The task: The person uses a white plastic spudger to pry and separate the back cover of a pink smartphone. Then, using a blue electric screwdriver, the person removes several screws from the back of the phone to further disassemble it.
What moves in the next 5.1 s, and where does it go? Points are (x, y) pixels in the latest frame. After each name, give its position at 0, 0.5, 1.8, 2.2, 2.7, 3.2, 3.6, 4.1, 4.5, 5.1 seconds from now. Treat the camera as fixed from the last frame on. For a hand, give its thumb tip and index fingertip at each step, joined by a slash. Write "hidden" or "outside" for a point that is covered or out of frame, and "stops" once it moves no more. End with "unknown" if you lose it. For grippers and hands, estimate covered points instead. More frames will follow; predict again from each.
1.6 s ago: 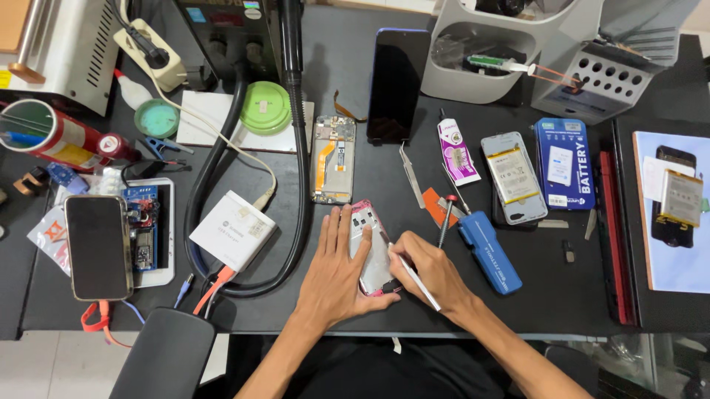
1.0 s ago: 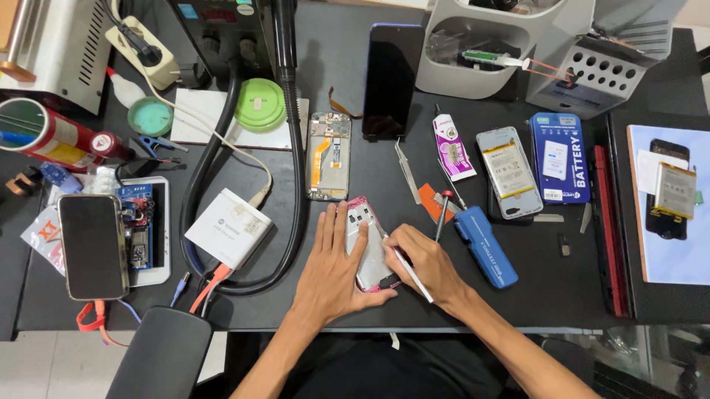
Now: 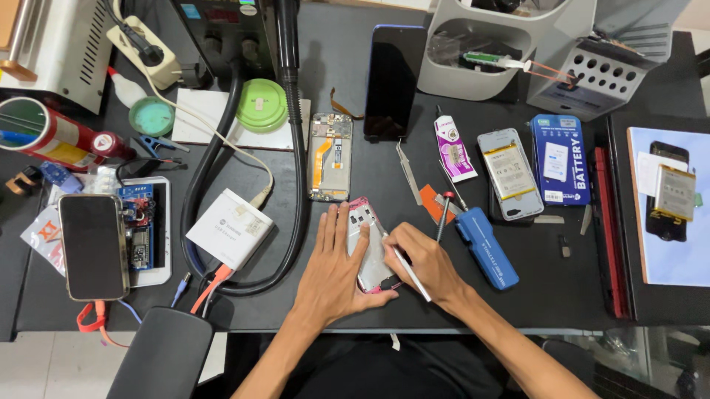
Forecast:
pink smartphone housing: (371, 246) (370, 248) (372, 262) (381, 258) (390, 278) (386, 275) (385, 275) (373, 263) stops
white pen-like spudger: (408, 268) (409, 266) (414, 251) (448, 261) (473, 276) (457, 248) (424, 249) (442, 245) (416, 272) (423, 294)
left hand: (397, 297)/(363, 220) (396, 298)/(363, 221) (362, 249)/(337, 216) (359, 240)/(354, 218) (363, 252)/(365, 228) (367, 253)/(369, 235) (373, 263)/(368, 243) (368, 259)/(348, 222) (385, 270)/(365, 226) (386, 269)/(361, 225)
right hand: (389, 253)/(393, 245) (388, 247)/(393, 240) (380, 248)/(389, 224) (401, 253)/(406, 236) (434, 247)/(426, 253) (415, 231)/(408, 237) (402, 237)/(412, 235) (418, 215)/(416, 217) (395, 257)/(403, 252) (402, 279)/(406, 272)

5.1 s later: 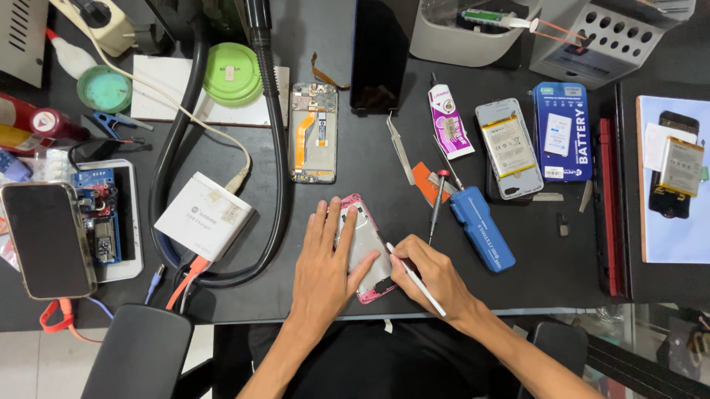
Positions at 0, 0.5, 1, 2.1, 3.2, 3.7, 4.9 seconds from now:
white pen-like spudger: (416, 279) (416, 277) (417, 274) (418, 273) (414, 272) (410, 271) (406, 264)
right hand: (394, 264)/(398, 257) (391, 260)/(398, 255) (392, 258)/(400, 255) (392, 257)/(401, 254) (391, 255)/(397, 251) (388, 250)/(395, 246) (381, 245)/(392, 241)

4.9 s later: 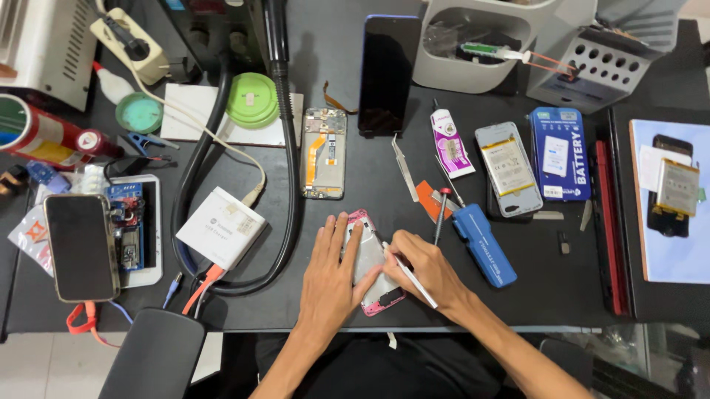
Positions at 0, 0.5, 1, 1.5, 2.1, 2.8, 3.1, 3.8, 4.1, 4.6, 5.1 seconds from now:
pink smartphone housing: (372, 263) (371, 262) (375, 264) (375, 262) (376, 262) (377, 264) (377, 264) (381, 270) (368, 263) (355, 252) (353, 253)
white pen-like spudger: (410, 276) (410, 274) (405, 264) (401, 261) (400, 258) (406, 255) (411, 248) (398, 236) (418, 226) (428, 255) (405, 266)
left hand: (377, 268)/(356, 223) (378, 266)/(355, 221) (378, 266)/(354, 223) (379, 265)/(353, 221) (381, 265)/(354, 223) (382, 268)/(356, 223) (384, 267)/(356, 224) (388, 274)/(369, 228) (378, 272)/(372, 225) (381, 264)/(368, 215) (378, 261)/(365, 216)
right hand: (386, 257)/(396, 253) (386, 256)/(396, 252) (382, 245)/(391, 242) (380, 244)/(388, 238) (379, 240)/(387, 236) (381, 239)/(388, 236) (386, 232)/(388, 224) (385, 218)/(386, 210) (405, 203)/(407, 198) (411, 227)/(406, 216) (391, 254)/(394, 241)

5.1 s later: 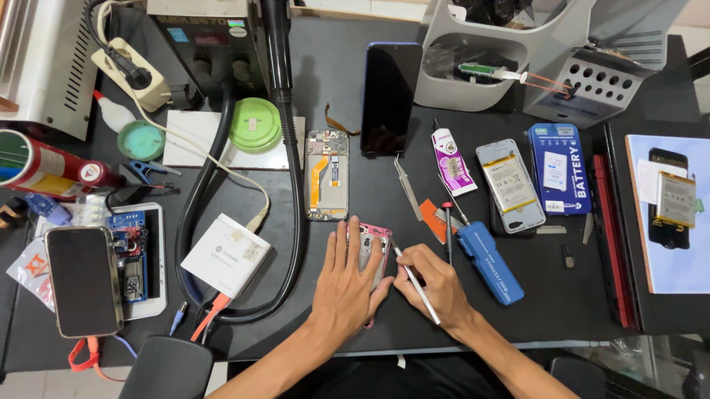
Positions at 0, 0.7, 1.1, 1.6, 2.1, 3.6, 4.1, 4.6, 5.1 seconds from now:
white pen-like spudger: (416, 285) (419, 283) (420, 282) (418, 282) (431, 280) (423, 283) stops
right hand: (401, 273)/(404, 260) (400, 267)/(407, 259) (400, 267)/(406, 260) (399, 269)/(407, 262) (414, 258)/(419, 251) (401, 263)/(409, 257) (400, 261)/(407, 255) stops

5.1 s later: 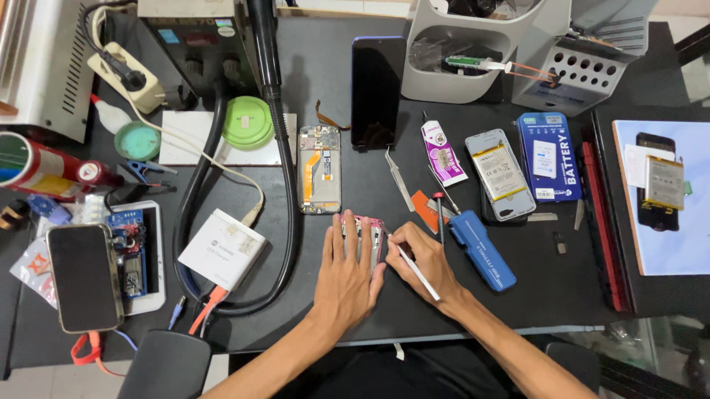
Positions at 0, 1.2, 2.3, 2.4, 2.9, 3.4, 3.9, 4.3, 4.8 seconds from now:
pink smartphone housing: (359, 266) (341, 258) (340, 252) stops
white pen-like spudger: (415, 267) (423, 290) (421, 279) stops
left hand: (382, 266)/(363, 222) (377, 262)/(370, 224) (376, 254)/(367, 218) stops
right hand: (389, 247)/(396, 242) (396, 271)/(407, 263) (397, 261)/(405, 254) stops

